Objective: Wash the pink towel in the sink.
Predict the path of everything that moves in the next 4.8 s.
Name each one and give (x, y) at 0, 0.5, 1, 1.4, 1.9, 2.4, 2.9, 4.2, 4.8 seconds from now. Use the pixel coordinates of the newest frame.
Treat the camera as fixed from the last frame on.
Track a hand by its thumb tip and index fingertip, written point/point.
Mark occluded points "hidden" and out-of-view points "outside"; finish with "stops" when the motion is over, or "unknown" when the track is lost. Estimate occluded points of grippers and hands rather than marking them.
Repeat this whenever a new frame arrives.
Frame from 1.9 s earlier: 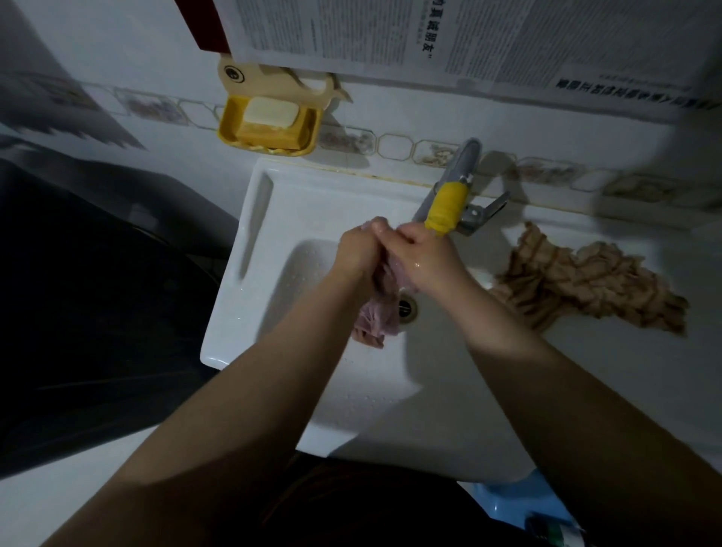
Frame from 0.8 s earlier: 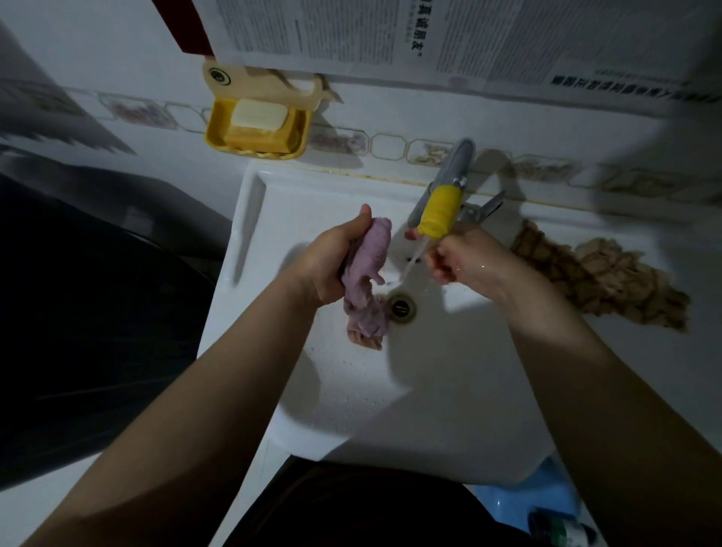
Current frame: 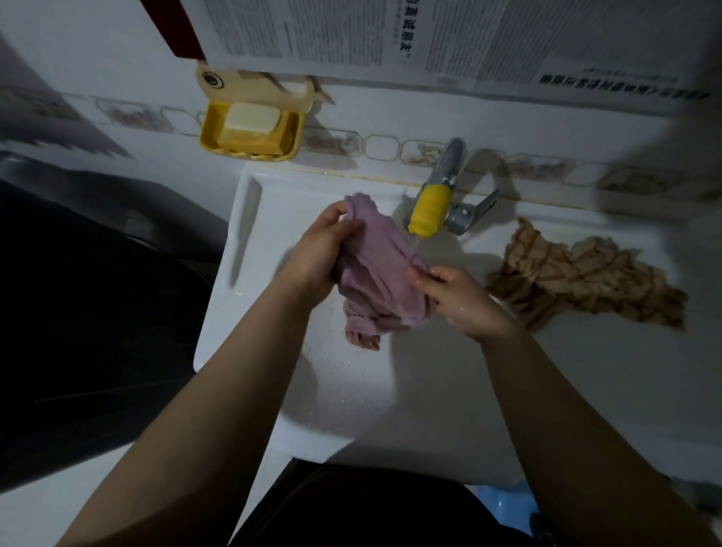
pink towel: (380, 271) (394, 303) (390, 291) (383, 287) (385, 301) (398, 303) (409, 298) (394, 304) (398, 267)
left hand: (357, 224)/(368, 214) (393, 224)/(403, 237) (399, 226)/(412, 247) (363, 224)/(346, 211) (395, 209)/(400, 236) (403, 230)/(410, 237) (400, 234)/(413, 249) (378, 209)/(398, 227) (375, 189)/(391, 219)
right hand: (408, 271)/(401, 280) (408, 221)/(405, 252) (413, 224)/(409, 239) (409, 268)/(423, 279) (402, 220)/(404, 260) (413, 212)/(412, 236) (419, 209)/(414, 231) (394, 216)/(392, 242) (413, 236)/(416, 222)

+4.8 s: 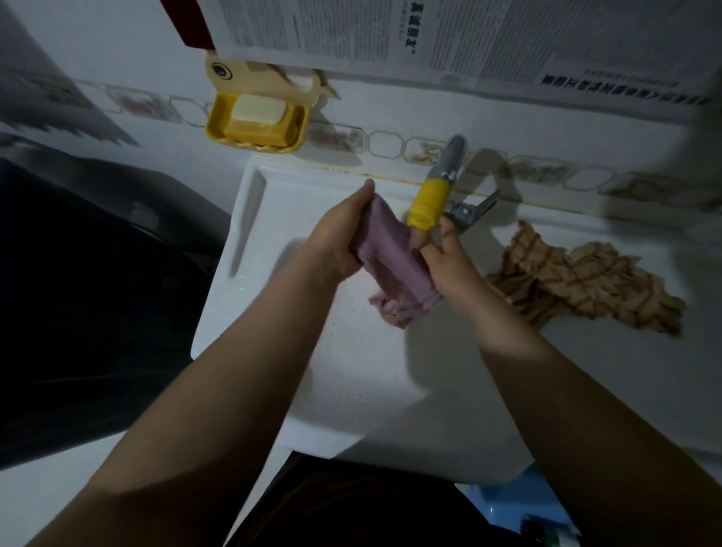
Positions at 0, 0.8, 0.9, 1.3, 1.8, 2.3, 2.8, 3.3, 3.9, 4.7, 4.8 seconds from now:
pink towel: (396, 262) (411, 268) (413, 269) (396, 255) (388, 301) (381, 277) (395, 273) (404, 301) (396, 284) (397, 277) (399, 268)
left hand: (376, 184)/(390, 213) (372, 213)/(376, 231) (382, 207)/(404, 235) (375, 197)/(401, 229) (381, 190)/(400, 225) (383, 241)/(376, 247) (323, 247)/(352, 230) (400, 228)/(409, 245) (399, 238)/(407, 255) (373, 291)/(382, 280) (371, 238)/(382, 253)
right hand: (412, 232)/(416, 219) (418, 231)/(408, 237) (413, 227)/(404, 233) (410, 215)/(414, 245) (388, 219)/(384, 257) (405, 279)/(396, 266) (422, 258)/(433, 264) (398, 210)/(395, 240) (410, 225)/(398, 246) (428, 223)/(423, 223) (428, 216)/(424, 223)

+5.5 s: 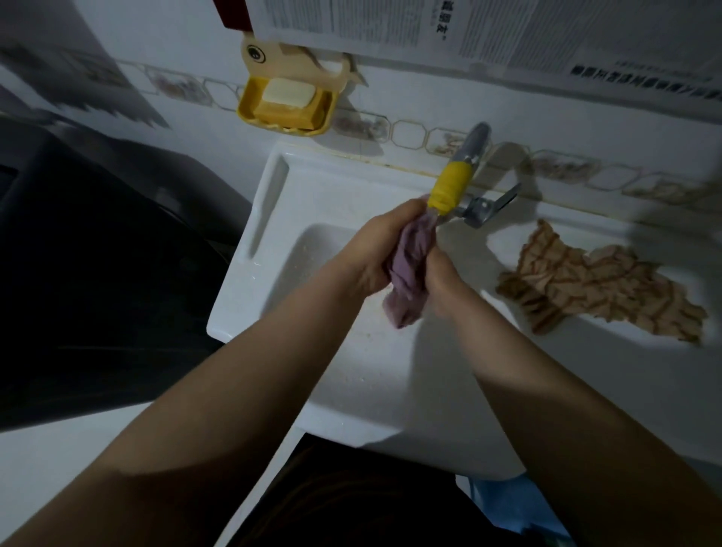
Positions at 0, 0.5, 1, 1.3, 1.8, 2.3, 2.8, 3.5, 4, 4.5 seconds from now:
pink towel: (410, 268) (388, 256) (419, 264) (397, 254) (406, 276) (406, 283) (394, 270) (402, 275) (400, 260) (380, 244)
left hand: (424, 211)/(436, 225) (348, 205)/(359, 213) (398, 250)/(420, 255) (391, 226)/(406, 244) (405, 229)/(409, 239) (416, 243)/(426, 261) (373, 240)/(387, 250) (409, 224)/(425, 248) (379, 251)/(372, 256) (360, 220)/(372, 215)
right hand: (420, 231)/(395, 247) (426, 270)/(425, 282) (418, 214)/(414, 223) (390, 217)/(397, 265) (409, 216)/(400, 248) (424, 214)/(416, 238) (393, 227)/(405, 261) (416, 215)/(404, 245) (384, 251)/(397, 258) (417, 268)/(414, 273)

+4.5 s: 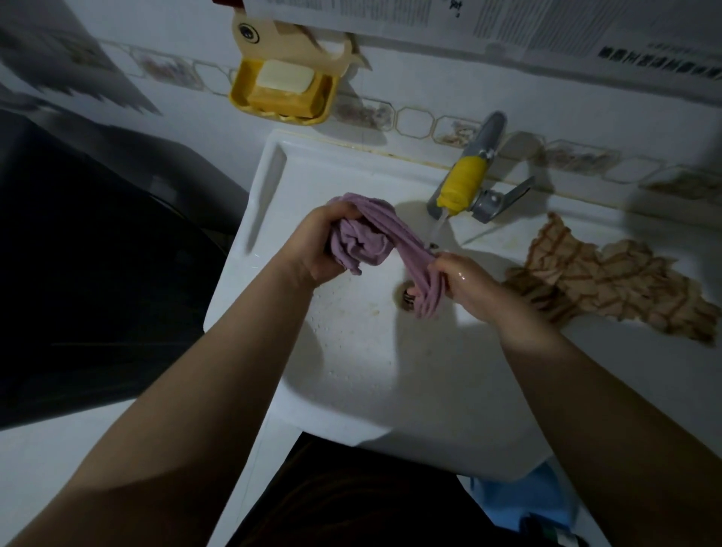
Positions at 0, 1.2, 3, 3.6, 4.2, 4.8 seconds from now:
pink towel: (384, 241) (414, 261) (423, 267) (409, 272) (430, 273) (431, 288)
left hand: (362, 216)/(376, 211) (409, 249)/(400, 273) (424, 238)/(417, 261) (419, 229)/(434, 249) (446, 271)/(440, 218) (465, 272)/(460, 265)
right hand: (423, 266)/(418, 271) (445, 216)/(427, 230) (445, 203)/(436, 215) (395, 277)/(426, 231) (407, 261)/(418, 222) (419, 316)/(419, 307)

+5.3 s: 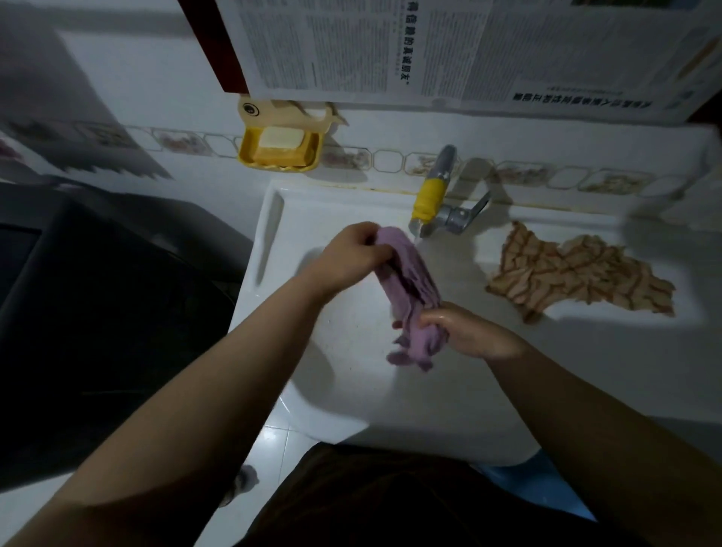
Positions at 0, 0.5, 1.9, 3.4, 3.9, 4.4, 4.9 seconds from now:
pink towel: (410, 293) (403, 280) (403, 249) (406, 282) (395, 274) (421, 264) (440, 273)
left hand: (391, 251)/(392, 253) (374, 240)/(385, 231) (401, 243)/(396, 258) (398, 252)/(406, 261) (359, 270)/(356, 258) (392, 231)/(407, 236) (420, 237)/(428, 237)
right hand: (412, 328)/(401, 329) (389, 290)/(383, 279) (415, 225)/(411, 228) (401, 216)/(396, 244) (434, 273)/(423, 248) (453, 303)/(452, 287) (455, 325)/(446, 293)

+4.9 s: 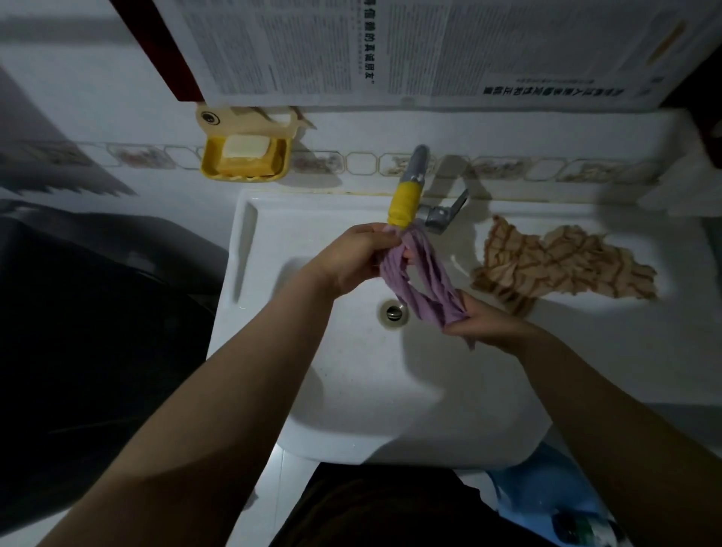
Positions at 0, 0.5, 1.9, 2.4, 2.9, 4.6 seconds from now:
pink towel: (422, 277) (380, 289) hidden (372, 242) (394, 262) (395, 240)
left hand: (399, 242)/(407, 241) (392, 254)/(373, 263) unknown
right hand: (442, 330)/(431, 297) (374, 284)/(376, 267) unknown

